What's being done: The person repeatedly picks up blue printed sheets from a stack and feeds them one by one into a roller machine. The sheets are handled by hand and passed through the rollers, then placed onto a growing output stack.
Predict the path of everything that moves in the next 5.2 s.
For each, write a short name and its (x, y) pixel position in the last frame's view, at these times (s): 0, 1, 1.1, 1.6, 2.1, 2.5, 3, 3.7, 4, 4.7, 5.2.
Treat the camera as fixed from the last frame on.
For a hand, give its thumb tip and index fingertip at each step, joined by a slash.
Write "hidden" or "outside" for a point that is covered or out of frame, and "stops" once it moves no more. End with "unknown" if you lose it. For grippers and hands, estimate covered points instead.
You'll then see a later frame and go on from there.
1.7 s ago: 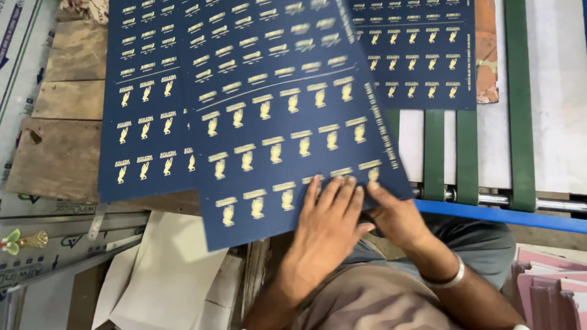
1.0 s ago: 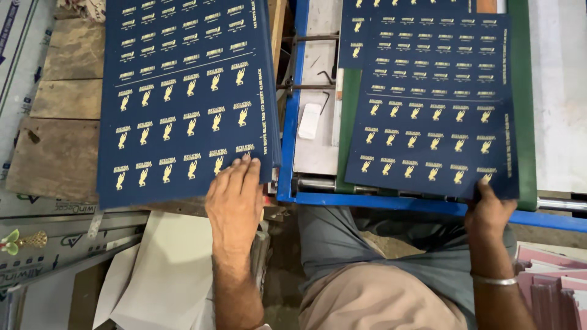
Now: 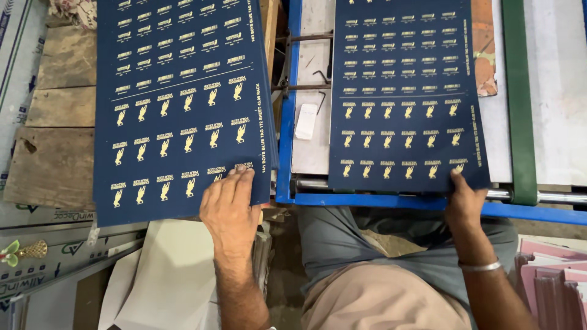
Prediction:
blue printed sheet: (405, 99) (401, 48) (401, 48) (401, 48) (401, 48) (401, 48) (401, 48) hidden hidden hidden hidden
blue printed sheet: (179, 99) (188, 103) (221, 113) (300, 114) (420, 94) (406, 121) (407, 101) (400, 56) stops
blue printed sheet: hidden (106, 118) (106, 118) (106, 118) (106, 118) (180, 93) (186, 96) (176, 97) (186, 103) (350, 102) (422, 117)
blue printed sheet: hidden hidden hidden hidden hidden hidden hidden hidden (101, 119) (101, 119) (175, 97)
left hand: (254, 196)/(249, 169) (255, 192)/(258, 165) (314, 197)/(314, 172) (301, 204)/(281, 173) (253, 180)/(247, 160) (255, 186)/(245, 158) (254, 194)/(250, 165) (249, 200)/(248, 167) (249, 195)/(248, 163) (275, 187)/(254, 160) (250, 188)/(247, 164)
right hand: (455, 172)/(471, 163) (391, 189)/(378, 175) (370, 205)/(351, 182) (437, 162)/(432, 163) (498, 171)/(506, 160) (477, 211)/(482, 201) (465, 183)/(467, 178) (449, 174)/(445, 168) (405, 183)/(392, 172) (457, 170)/(460, 152) (487, 201)/(497, 189)

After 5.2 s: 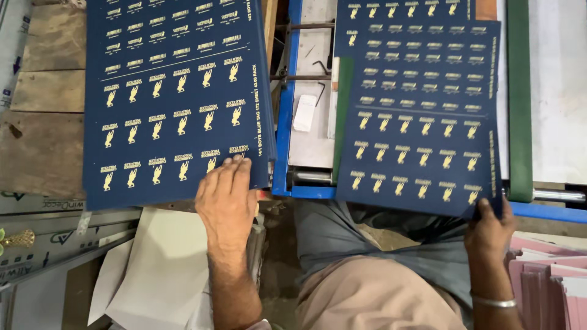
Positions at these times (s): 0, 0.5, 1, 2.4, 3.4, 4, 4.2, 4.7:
blue printed sheet: (424, 115) (405, 123) (407, 91) (393, 44) (393, 44) hidden hidden hidden
blue printed sheet: (172, 87) (180, 85) (180, 87) (236, 115) (368, 102) (404, 99) (408, 86) (408, 6)
blue printed sheet: hidden hidden hidden (114, 110) (213, 72) (188, 74) (193, 75) (189, 79)
left hand: (249, 183)/(246, 159) (248, 190)/(244, 159) (252, 188)/(247, 163) (351, 191)/(347, 173) (251, 178)/(247, 164) (248, 175)/(236, 162) (249, 176)/(236, 165) (244, 185)/(234, 162)
right hand: (483, 200)/(494, 188) (463, 209)/(470, 198) (467, 164)/(469, 161) (393, 194)/(356, 189) (437, 150)/(440, 141) (446, 186)/(451, 181) (447, 165)/(450, 159) (443, 170)/(440, 163)

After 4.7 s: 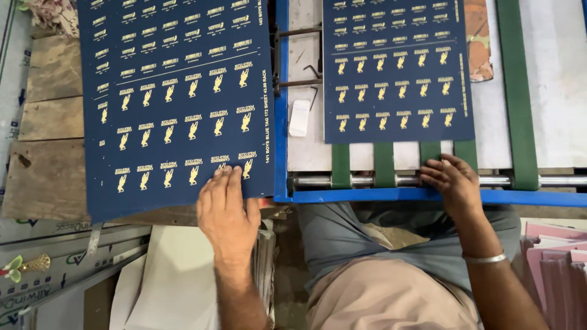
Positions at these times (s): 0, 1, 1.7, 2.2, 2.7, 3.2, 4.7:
blue printed sheet: (186, 92) (383, 85) (407, 116) (405, 100) (398, 70) (389, 4) (389, 4)
blue printed sheet: (95, 96) (95, 96) (167, 91) (173, 96) (166, 103) (153, 105) (403, 108)
blue printed sheet: hidden hidden hidden hidden hidden (251, 111) (168, 105)
left hand: (247, 191)/(236, 169) (258, 180)/(242, 154) (250, 184)/(234, 158) (252, 174)/(240, 167) (259, 192)/(243, 170) (213, 182)/(207, 160) (249, 189)/(235, 160)
right hand: (446, 162)/(443, 155) (455, 151)/(468, 144) (457, 201)/(465, 192) (445, 177)/(460, 165) (440, 155)/(435, 156) (429, 176)/(418, 172) (471, 182)/(475, 175)

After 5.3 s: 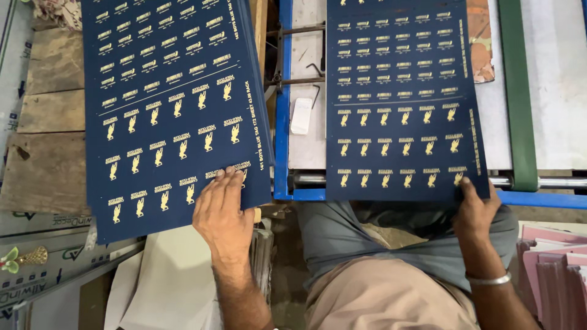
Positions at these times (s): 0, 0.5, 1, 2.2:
blue printed sheet: (404, 103) (402, 74) (402, 54) (402, 54)
blue printed sheet: (170, 108) (172, 110) (174, 108) (416, 111)
left hand: (244, 194)/(239, 172) (247, 201)/(239, 172) (238, 185)/(231, 159) (252, 189)/(244, 164)
right hand: (464, 179)/(467, 171) (453, 152)/(453, 151) (410, 169)/(398, 159) (478, 193)/(480, 189)

